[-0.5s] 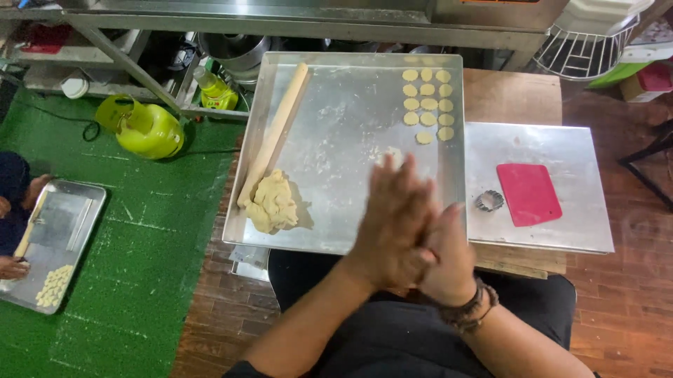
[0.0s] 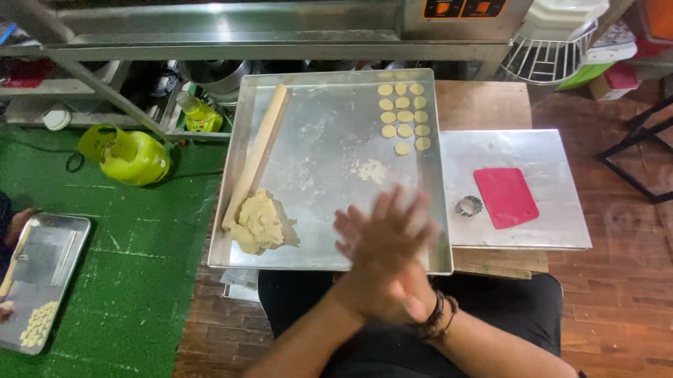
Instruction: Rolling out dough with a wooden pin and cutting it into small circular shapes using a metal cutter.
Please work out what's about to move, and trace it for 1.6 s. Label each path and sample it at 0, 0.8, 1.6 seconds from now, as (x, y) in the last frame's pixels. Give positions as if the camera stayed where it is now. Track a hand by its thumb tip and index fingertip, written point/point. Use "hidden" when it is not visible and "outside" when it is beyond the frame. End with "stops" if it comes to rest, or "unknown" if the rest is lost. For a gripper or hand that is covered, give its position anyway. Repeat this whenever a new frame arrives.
left hand: (424, 312)/(432, 221) (421, 263)/(409, 185) (425, 276)/(419, 195)
right hand: (402, 238)/(379, 208) (427, 198)/(365, 182) (428, 193)/(362, 176)

